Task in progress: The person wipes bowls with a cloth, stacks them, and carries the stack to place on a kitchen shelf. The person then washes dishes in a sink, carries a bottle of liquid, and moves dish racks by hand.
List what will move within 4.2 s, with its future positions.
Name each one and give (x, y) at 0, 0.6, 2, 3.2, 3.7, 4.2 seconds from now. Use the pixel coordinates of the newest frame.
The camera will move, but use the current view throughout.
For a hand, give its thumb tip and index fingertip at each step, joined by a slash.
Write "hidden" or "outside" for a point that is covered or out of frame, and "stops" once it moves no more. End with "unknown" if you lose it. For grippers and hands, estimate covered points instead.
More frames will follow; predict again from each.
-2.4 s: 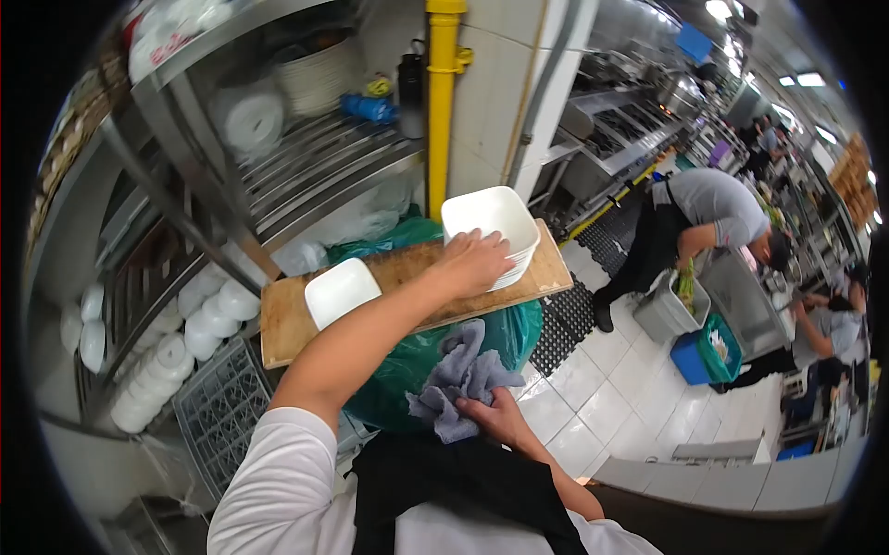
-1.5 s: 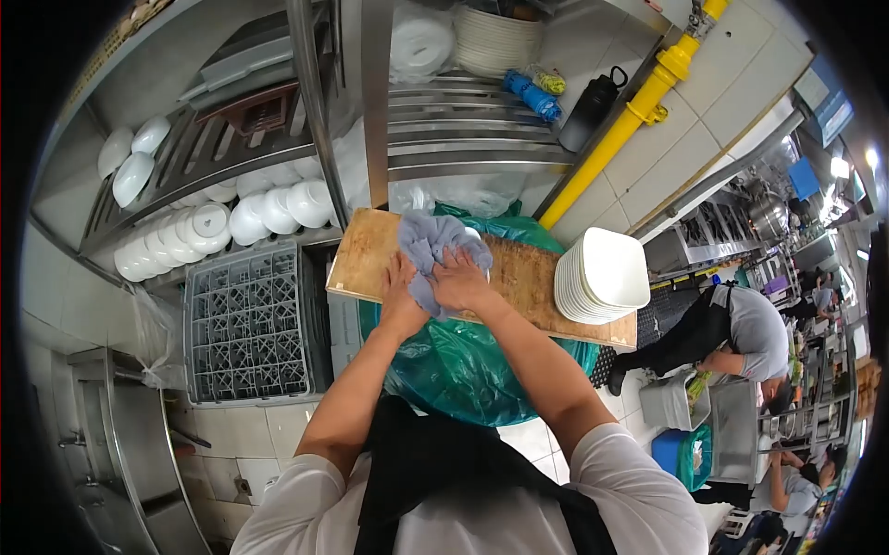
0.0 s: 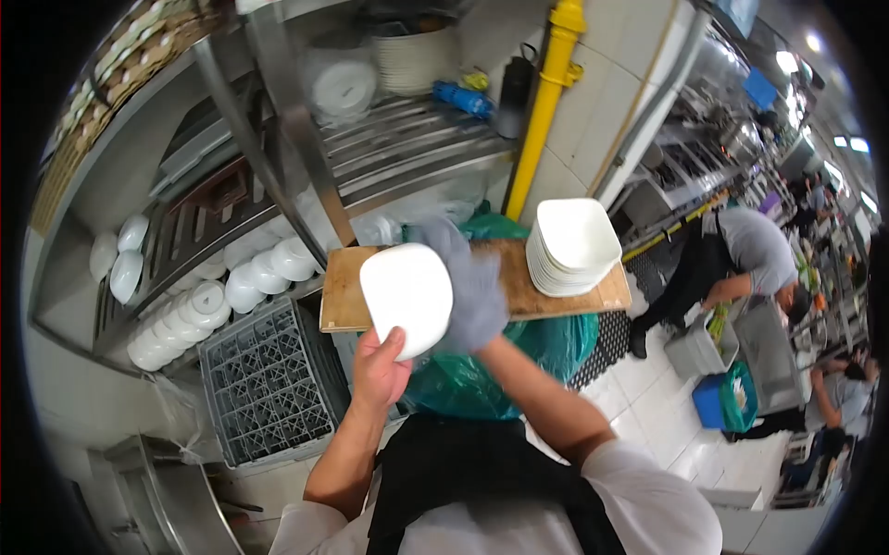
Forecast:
grey-blue cloth: (469, 289) (563, 148) (434, 156) (434, 156) (434, 156) hidden
single white square bowl: (406, 298) (372, 340) (603, 234) hidden hidden hidden
tall stack of white square bowls: (572, 247) (572, 247) (572, 247) (540, 411) (607, 407) (688, 410)
left hand: (395, 329)/(404, 305) (370, 372)/(377, 359) (588, 244)/(589, 212) (527, 361)/(538, 365) (639, 372)/(636, 379) (704, 385)/(698, 393)
right hand: (420, 288)/(424, 261) (473, 132)/(501, 121) (624, 292)/(614, 289) (589, 408)/(567, 400) (639, 429)/(619, 405) (705, 436)/(690, 411)

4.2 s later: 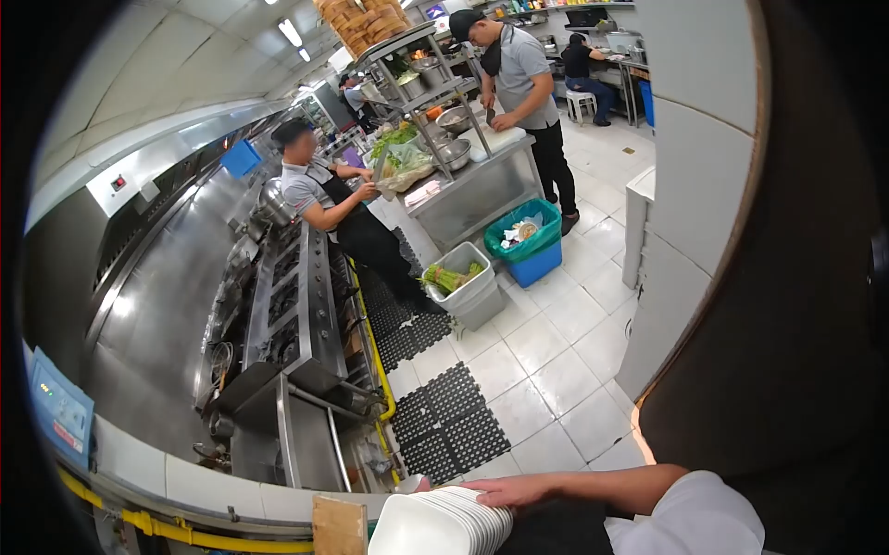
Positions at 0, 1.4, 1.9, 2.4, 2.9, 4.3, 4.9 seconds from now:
tall stack of white square bowls: (439, 524) (499, 213) (540, 146) (563, 110) (593, 88) (585, 63) (566, 64)
left hand: (431, 462)/(448, 456) (521, 188)/(532, 198) (567, 137)/(574, 146) (585, 104)/(591, 111) (609, 86)/(613, 91) (586, 61)/(591, 63) (559, 61)/(564, 63)
right hand: (477, 502)/(454, 496) (587, 263)/(592, 267) (615, 320)/(617, 331) (615, 158)/(616, 165) (627, 151)/(628, 159) (639, 128)/(644, 131) (609, 108)/(613, 111)

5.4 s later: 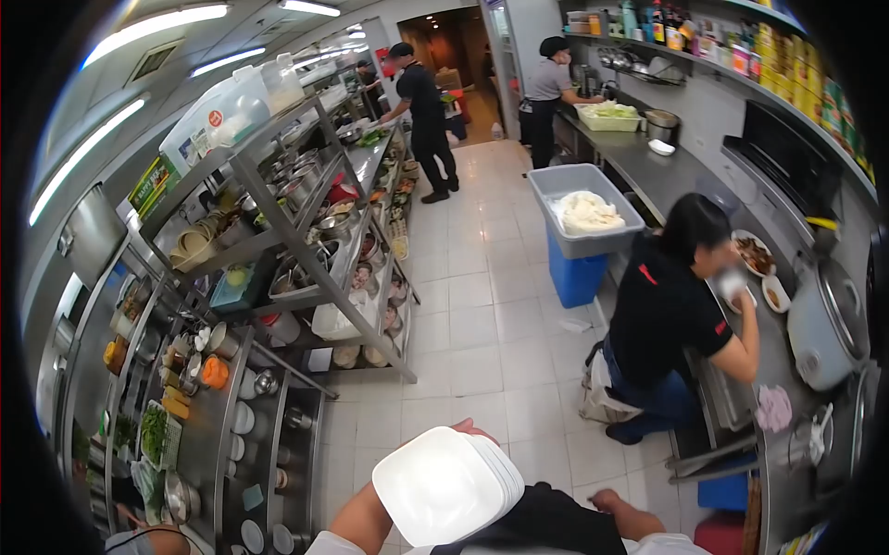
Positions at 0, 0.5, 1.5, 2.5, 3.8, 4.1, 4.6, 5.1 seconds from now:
tall stack of white square bowls: (446, 486) (446, 337) (429, 194) (398, 167) (365, 175) stops
left hand: (453, 423)/(469, 432) (438, 288)/(451, 294) (430, 170)/(438, 173) (391, 158)/(394, 162) (354, 177)/(355, 178) (351, 180)/(353, 181) (340, 170)/(343, 177) (338, 158)/(336, 162)
right hand: (583, 504)/(592, 508) (552, 359)/(554, 364) (501, 222)/(503, 227) (421, 155)/(419, 163) (360, 167)/(358, 175) (353, 165)/(354, 173) (320, 112)/(315, 107) (322, 116)/(319, 112)

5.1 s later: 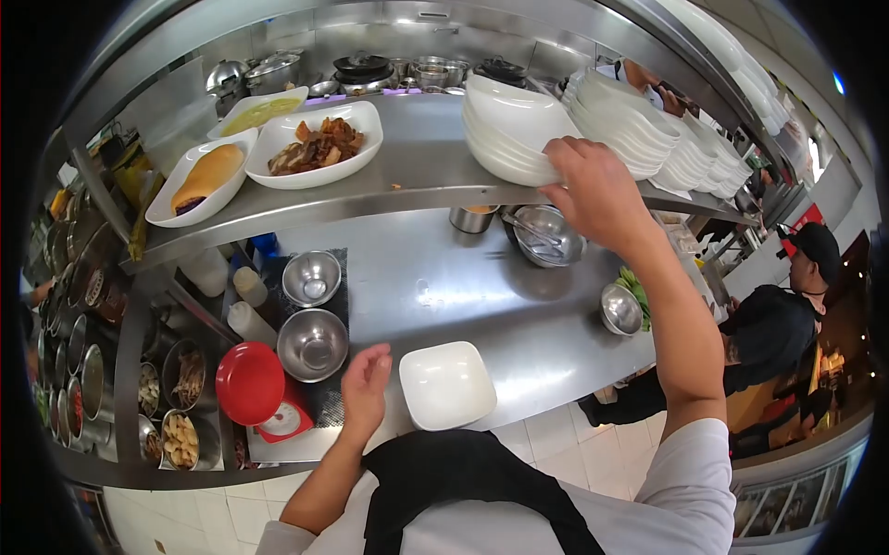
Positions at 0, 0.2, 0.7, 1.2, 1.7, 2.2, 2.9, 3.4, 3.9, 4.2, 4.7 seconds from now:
short stack of white square bowls: (518, 132) (511, 149) (460, 352) (438, 377) (425, 379) (430, 385) (456, 365) (527, 145) (533, 113) (548, 115) (545, 113)
left hand: (383, 359)/(385, 348) (402, 271)/(426, 261) (436, 377)/(429, 343) (413, 405)/(402, 383) (421, 387)/(419, 381) (412, 401)/(412, 389) (429, 383)/(424, 350) (536, 115)/(525, 126) (522, 62)/(505, 93) (546, 74)/(521, 86) (485, 332)/(470, 259)
right hand: (552, 186)/(558, 163) (552, 220)/(553, 190) (489, 410)/(490, 404) (473, 429)/(468, 413) (519, 358)/(497, 357) (482, 412)/(491, 374) (522, 408)/(547, 335) (628, 181)/(590, 152) (599, 160)/(610, 129) (596, 170)/(609, 130) (543, 260)/(539, 229)

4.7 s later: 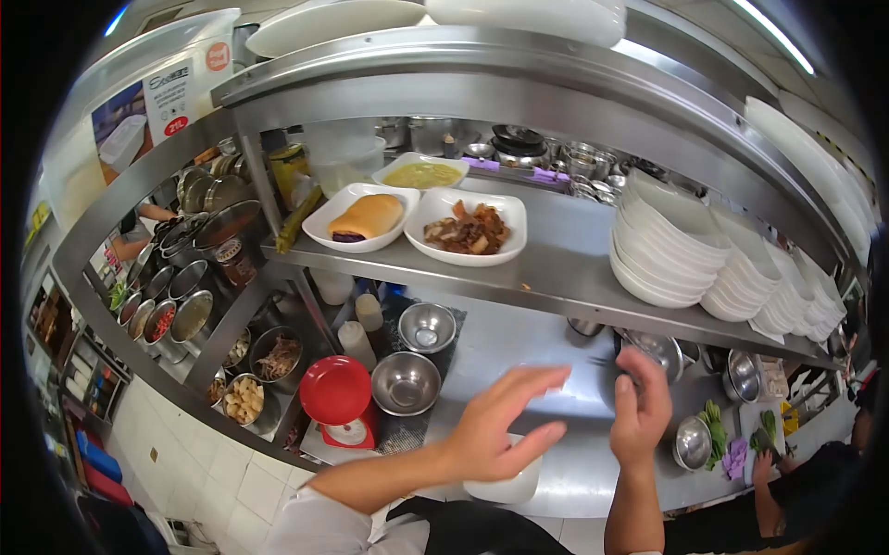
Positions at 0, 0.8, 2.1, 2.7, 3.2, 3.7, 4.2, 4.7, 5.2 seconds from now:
left hand: (556, 429)/(565, 370) (482, 481)/(484, 475) (480, 460)/(460, 433) (475, 476)/(471, 439) (471, 474)/(456, 445) (476, 496)/(471, 495) (492, 508)/(489, 507) (495, 491)/(492, 489) (482, 472)/(482, 470)
right hand: (627, 383)/(632, 356) (507, 437)/(504, 424) (531, 475)/(538, 462) (525, 478)/(541, 459) (526, 477)/(536, 456) (538, 518)/(529, 534) (513, 523)/(498, 533) (520, 519)/(519, 521) (508, 276)/(504, 251)

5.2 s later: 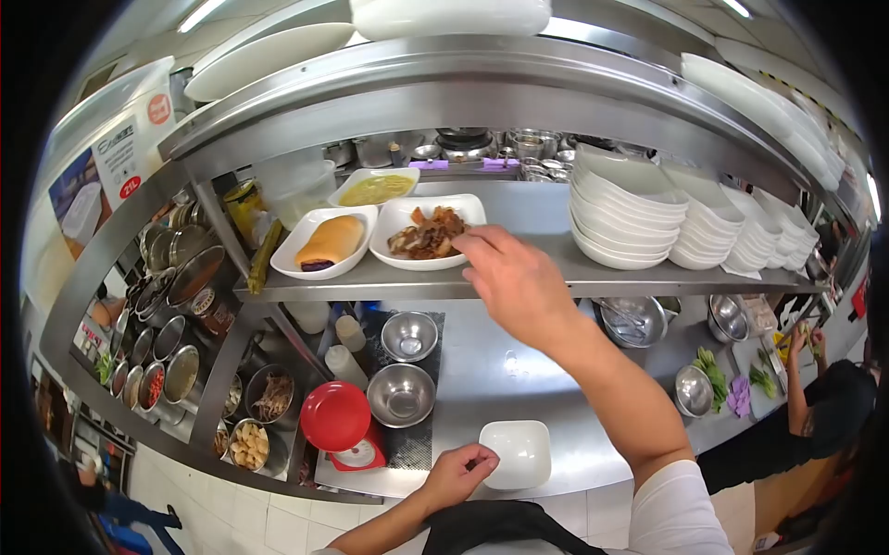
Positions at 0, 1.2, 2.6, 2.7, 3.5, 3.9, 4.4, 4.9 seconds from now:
tall stack of white square bowls: (515, 454) (515, 454) (511, 428) (504, 385) (466, 208) stops
white bowl of cooked meat: (426, 233) (632, 169) (634, 181) (634, 181) (634, 181) (636, 177) (632, 177) hidden
left hand: (495, 463)/(494, 462) (504, 469)/(502, 466) (475, 461)/(465, 408) (458, 429)/(450, 368) (402, 156)/(424, 184) (441, 228)/(417, 170) (431, 246)/(409, 180) (461, 524)/(478, 508)
right hand: (476, 271)/(468, 248) (685, 203)/(688, 188) (558, 451)/(577, 386) (567, 415)/(589, 334) (549, 238)/(558, 197) (677, 208)/(673, 196) (681, 211)/(679, 194) (469, 505)/(464, 499)

